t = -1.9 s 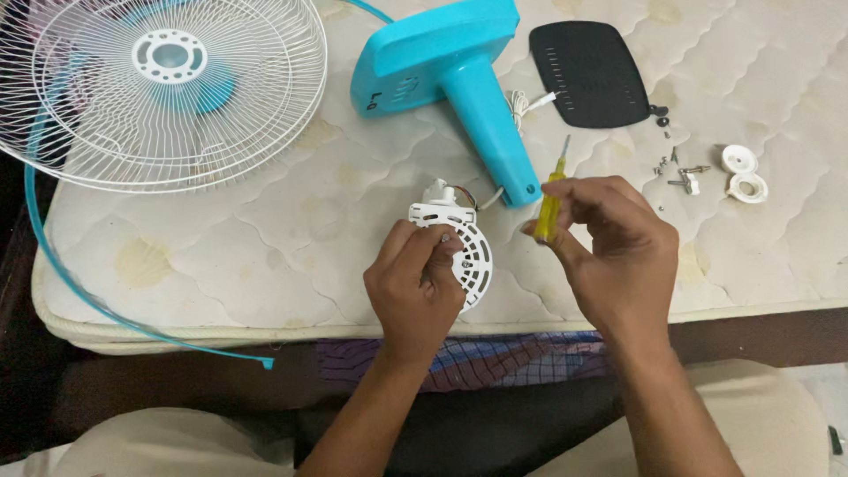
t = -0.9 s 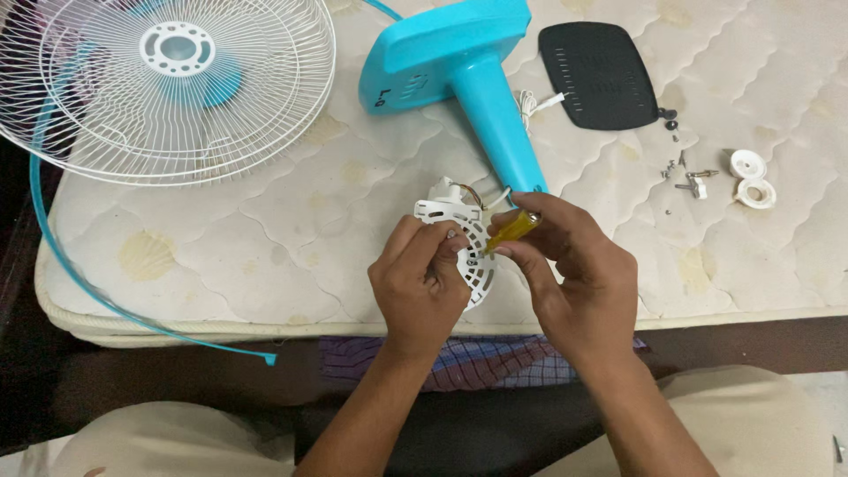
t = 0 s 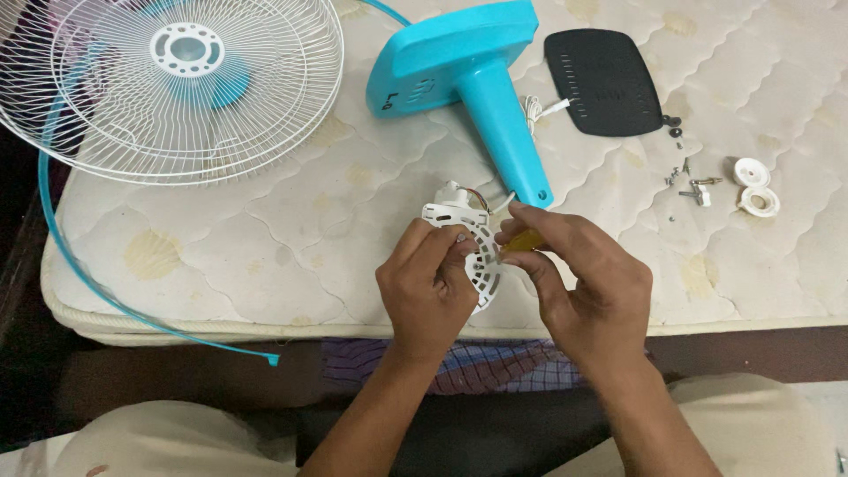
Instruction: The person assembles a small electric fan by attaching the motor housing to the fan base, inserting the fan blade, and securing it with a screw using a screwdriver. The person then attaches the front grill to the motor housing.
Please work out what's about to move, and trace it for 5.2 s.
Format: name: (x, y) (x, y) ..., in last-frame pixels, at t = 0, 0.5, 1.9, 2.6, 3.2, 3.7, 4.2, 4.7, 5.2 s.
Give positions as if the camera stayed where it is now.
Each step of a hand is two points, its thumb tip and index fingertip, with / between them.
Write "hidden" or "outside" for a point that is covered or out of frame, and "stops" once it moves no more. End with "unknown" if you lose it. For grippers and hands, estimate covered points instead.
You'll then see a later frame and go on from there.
yellow-handled screwdriver: (519, 242) (512, 245) (509, 258) (514, 258) (520, 267) (561, 238) (549, 243) (560, 230) (560, 226)
left hand: (462, 237)/(464, 233) (460, 240)/(466, 234) (462, 238)/(464, 234) (456, 242)/(463, 233) (449, 251)/(467, 234) (463, 244)/(466, 240) (468, 249)/(461, 238) (466, 226)/(450, 224) (452, 210)/(445, 217)
right hand: (508, 255)/(517, 204) (502, 257)/(508, 205) (499, 262)/(512, 234) (503, 274)/(521, 230) (481, 278)/(506, 232) (557, 225)/(581, 181) (548, 231)/(563, 194) (537, 230)/(586, 183) (543, 221)/(586, 185)

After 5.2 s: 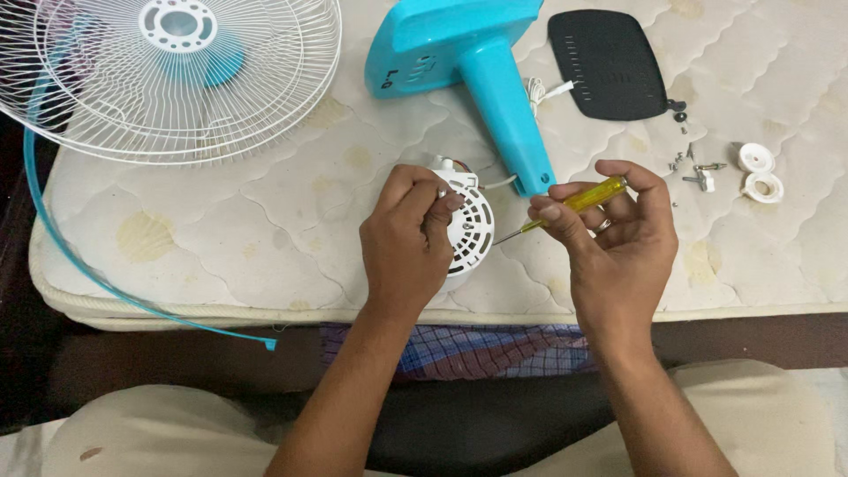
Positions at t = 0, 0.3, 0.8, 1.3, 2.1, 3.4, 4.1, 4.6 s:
yellow-handled screwdriver: (567, 208) (568, 208) (568, 209) (567, 209) (539, 215) (521, 225) (552, 212) (511, 260)
left hand: (455, 191)/(446, 199) (452, 198)/(449, 200) (471, 215)/(467, 215) stops
right hand: (549, 203)/(595, 165) (556, 204)/(599, 169) (556, 205)/(607, 175) (550, 207)/(602, 179) (514, 221)/(560, 178) (513, 229)/(526, 184) (534, 219)/(574, 159) (486, 259)/(487, 241)

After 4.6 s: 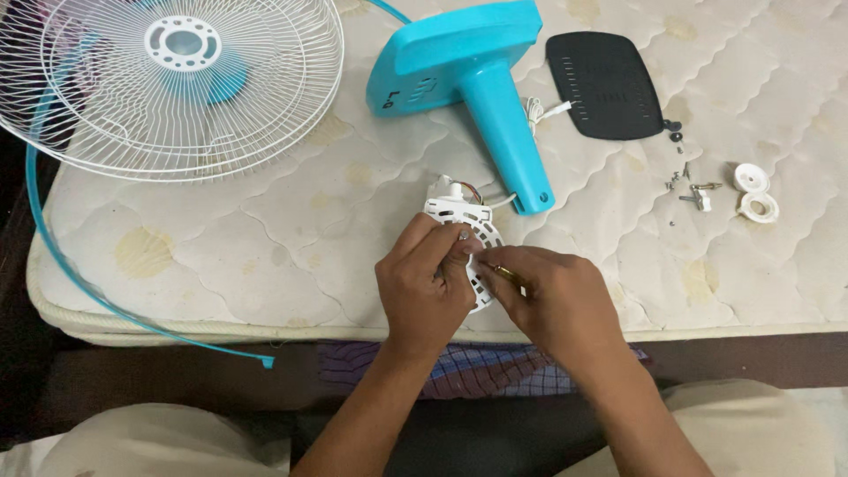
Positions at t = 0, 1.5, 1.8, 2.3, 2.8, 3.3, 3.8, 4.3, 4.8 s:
yellow-handled screwdriver: (511, 277) (525, 265) (502, 280) (529, 263) (543, 259) (538, 260) (525, 265) (522, 266) (539, 261)
left hand: (469, 233)/(471, 234) (476, 243)/(471, 240) (475, 243)/(472, 239) (469, 239)/(469, 236) (472, 246)/(476, 241) (464, 246)/(474, 237) (460, 248)/(474, 235) (472, 250)/(478, 239) (476, 258)/(485, 243)
right hand: (486, 276)/(487, 258) (501, 269)/(506, 248) (491, 289)/(489, 260) (505, 263)/(506, 239) (507, 261)/(511, 249) (502, 263)/(501, 252) (493, 272)/(493, 259) (494, 273)/(498, 259) (494, 274)/(499, 266)

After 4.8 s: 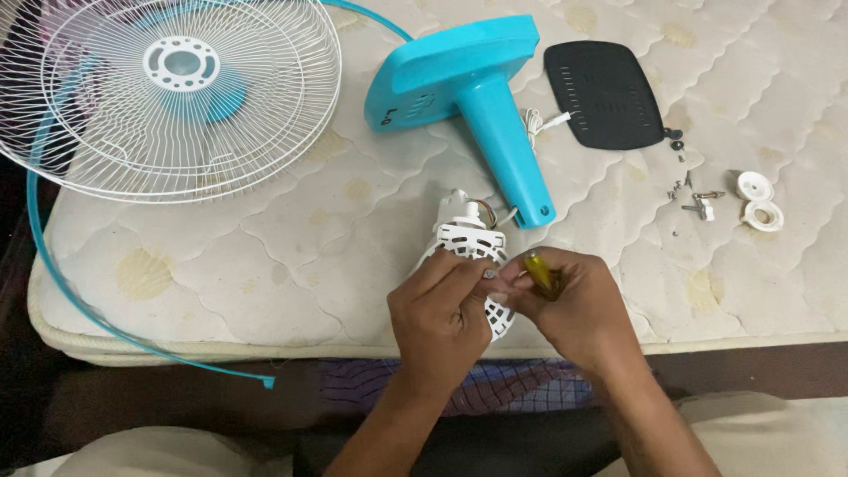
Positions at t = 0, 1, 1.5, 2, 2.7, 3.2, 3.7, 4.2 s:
yellow-handled screwdriver: (541, 276) (537, 290) (546, 277) (524, 280) (494, 306) (505, 301) (530, 278) (526, 281)
left hand: (477, 275)/(486, 260) (465, 282)/(475, 262) (464, 283)/(476, 264) (462, 276)/(476, 262) (473, 278)/(477, 272) (468, 281)/(476, 268) (462, 279)/(473, 278) (461, 272)/(465, 269)
right hand: (495, 289)/(500, 281) (504, 285)/(510, 275) (531, 253)/(507, 253) (492, 290)/(487, 275) (486, 317)/(495, 287) (491, 314)/(498, 279) (504, 280)/(493, 293) (498, 288)/(496, 300)

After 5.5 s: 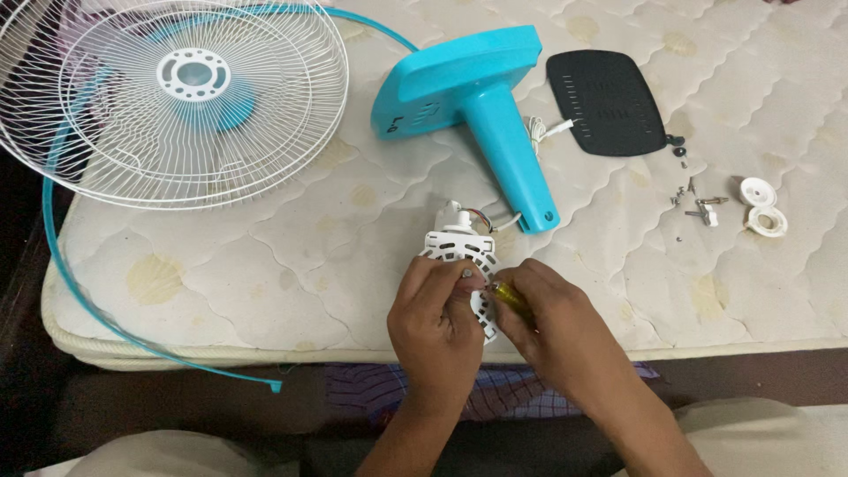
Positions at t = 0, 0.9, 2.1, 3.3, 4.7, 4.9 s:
yellow-handled screwdriver: (511, 299) (539, 282) (529, 276) (514, 286) (568, 272) (567, 277)
left hand: (464, 279)/(474, 270) (465, 279)/(472, 272) (465, 275)/(471, 268) (466, 285)/(480, 272) (477, 261)/(478, 262) (475, 296)/(472, 278)
right hand: (498, 312)/(499, 286) (491, 293)/(500, 291) (523, 284)/(533, 246) (520, 291)/(511, 263) (577, 244)/(589, 210) (576, 249)/(578, 224)

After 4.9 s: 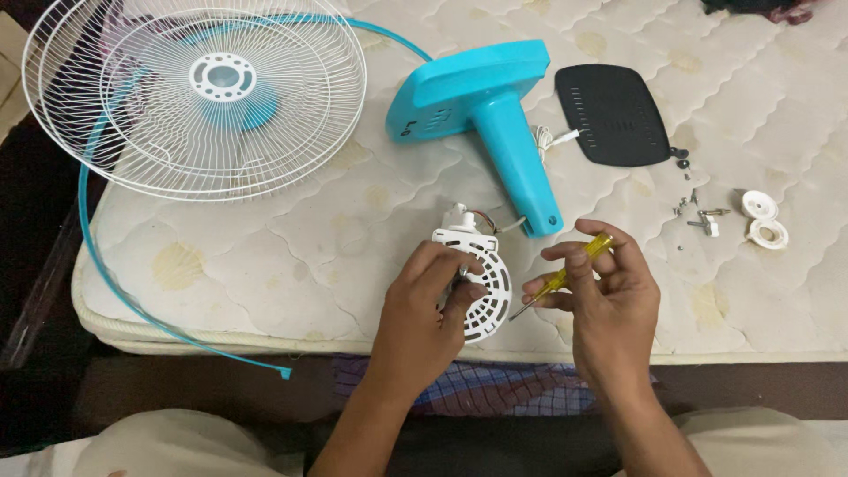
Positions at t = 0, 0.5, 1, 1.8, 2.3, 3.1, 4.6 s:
yellow-handled screwdriver: (564, 274) (565, 263) (555, 264) (526, 266) (529, 260) (545, 263) (529, 254)
left hand: (478, 288)/(475, 271) (479, 273)/(483, 270) stops
right hand: (574, 247)/(577, 226) (565, 261)/(591, 220) (539, 266)/(582, 220) (508, 276)/(522, 234) (529, 264)/(545, 222) (520, 271)/(545, 224) (513, 269)/(521, 234)

